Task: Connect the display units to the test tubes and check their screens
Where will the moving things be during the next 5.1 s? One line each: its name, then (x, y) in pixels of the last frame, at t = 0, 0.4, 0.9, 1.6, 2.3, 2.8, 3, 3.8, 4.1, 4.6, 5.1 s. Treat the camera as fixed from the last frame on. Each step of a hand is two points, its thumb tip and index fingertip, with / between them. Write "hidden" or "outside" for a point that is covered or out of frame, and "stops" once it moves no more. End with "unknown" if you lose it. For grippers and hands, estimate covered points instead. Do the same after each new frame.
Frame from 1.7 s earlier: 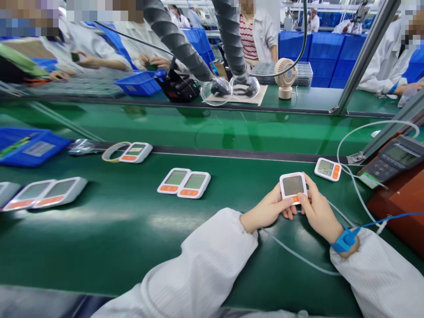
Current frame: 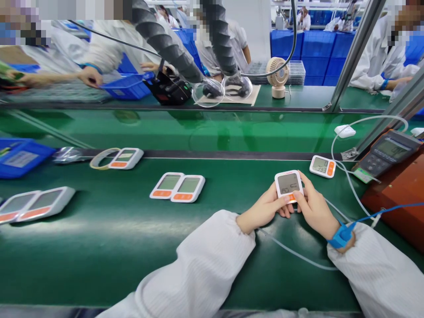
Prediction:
white display unit with orange buttons: (289, 185) (294, 180) (293, 175) stops
white display unit with orange buttons: (187, 188) (187, 188) (187, 188) (241, 167) (284, 202) stops
thin translucent test tube: (341, 215) (344, 218) (334, 203) stops
thin translucent test tube: hidden (300, 210) (272, 208) (280, 184) (294, 191) (300, 202) (299, 199) (300, 202) (299, 203) (300, 206) (299, 203)
left hand: (293, 196)/(292, 184) (292, 190)/(283, 175) (260, 167)/(262, 164) (256, 176)/(251, 163) (279, 190)/(297, 210) (280, 187)/(293, 201) (281, 187)/(293, 201) (285, 190)/(295, 201) (283, 189)/(295, 202) (286, 192)/(293, 211) (282, 187)/(294, 184)
right hand: (296, 192)/(296, 172) (301, 186)/(302, 171) (285, 206)/(284, 200) (301, 198)/(282, 187) (296, 196)/(286, 197) (296, 198)/(294, 203) (295, 197)/(292, 200) (294, 199)/(290, 206) (293, 199)/(291, 206) (294, 201)/(291, 210) (294, 200)/(290, 205)

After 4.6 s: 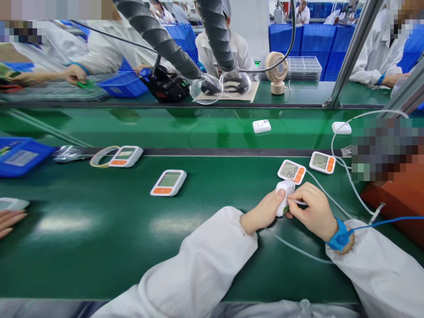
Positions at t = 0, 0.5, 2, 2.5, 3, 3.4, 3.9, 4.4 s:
white display unit with orange buttons: (284, 198) (283, 196) (286, 188) stops
thin translucent test tube: (299, 202) (299, 199) (324, 191) stops
left hand: (285, 188)/(292, 207) (281, 183)/(294, 181) (288, 188)/(287, 174) (292, 199)/(287, 170) stops
right hand: (293, 198)/(290, 206) (293, 196)/(290, 201) (292, 196)/(293, 171) stops

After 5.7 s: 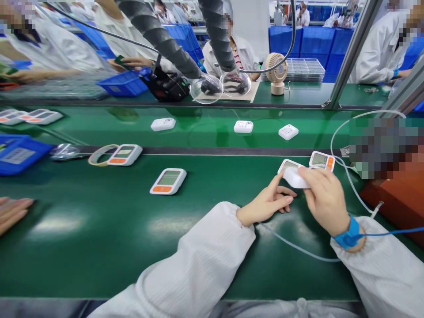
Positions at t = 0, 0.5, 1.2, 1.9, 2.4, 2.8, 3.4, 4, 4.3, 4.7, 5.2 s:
white display unit with orange buttons: (296, 177) (316, 189) (322, 187) stops
white display unit with orange buttons: (168, 181) (168, 181) (163, 183) (257, 179) (269, 197) (273, 202) (275, 206) stops
thin translucent test tube: hidden (338, 176) (346, 192) stops
thin translucent test tube: (297, 247) (297, 247) (273, 238) (270, 216) (289, 198) (287, 194) (292, 196) stops
left hand: (294, 197)/(291, 173) (295, 200)/(297, 192) (214, 161)/(200, 160) (266, 177)/(266, 169) (273, 178)/(281, 178) (279, 183)/(286, 185) (284, 188)/(289, 191) (284, 188)/(290, 192) (283, 188)/(289, 192) (284, 189)/(290, 192) (286, 191)/(291, 194)
right hand: (308, 184)/(296, 172) (319, 187)/(324, 187) (270, 259)/(267, 236) (279, 224)/(274, 224) (290, 201)/(288, 204) (290, 199)/(282, 198) (291, 203)/(285, 208) (291, 204)/(287, 209) stops

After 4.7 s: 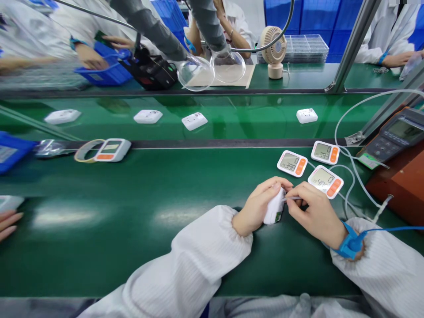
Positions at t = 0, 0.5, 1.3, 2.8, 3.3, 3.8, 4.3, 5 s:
white display unit with orange buttons: (275, 206) (274, 208) (274, 207) (274, 208) (275, 206) (285, 200) (280, 178) (292, 181)
thin translucent test tube: (293, 198) (293, 200) (293, 200) (293, 202) (293, 204) (311, 242) (304, 228) (309, 230)
left hand: (284, 184)/(291, 187) (287, 186)/(292, 189) (285, 186)/(291, 188) (284, 185)/(291, 189) (283, 185)/(288, 192) (270, 177)/(283, 172) (284, 186)/(285, 169) (291, 199)/(292, 168)
right hand: (293, 200)/(287, 205) (290, 201)/(286, 208) (290, 202)/(287, 208) (289, 203)/(287, 209) (289, 203)/(289, 212) (294, 191)/(293, 195) (299, 188)/(302, 171) (299, 185)/(301, 166)

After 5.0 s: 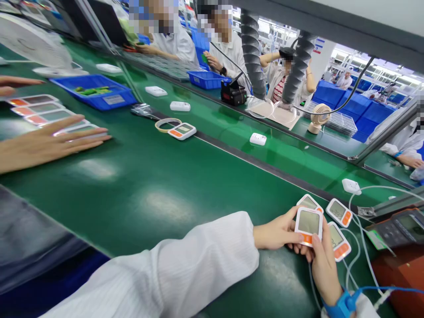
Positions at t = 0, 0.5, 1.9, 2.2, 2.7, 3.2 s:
thin translucent test tube: (313, 284) (314, 288) (313, 289) (314, 290) (316, 295) (318, 298)

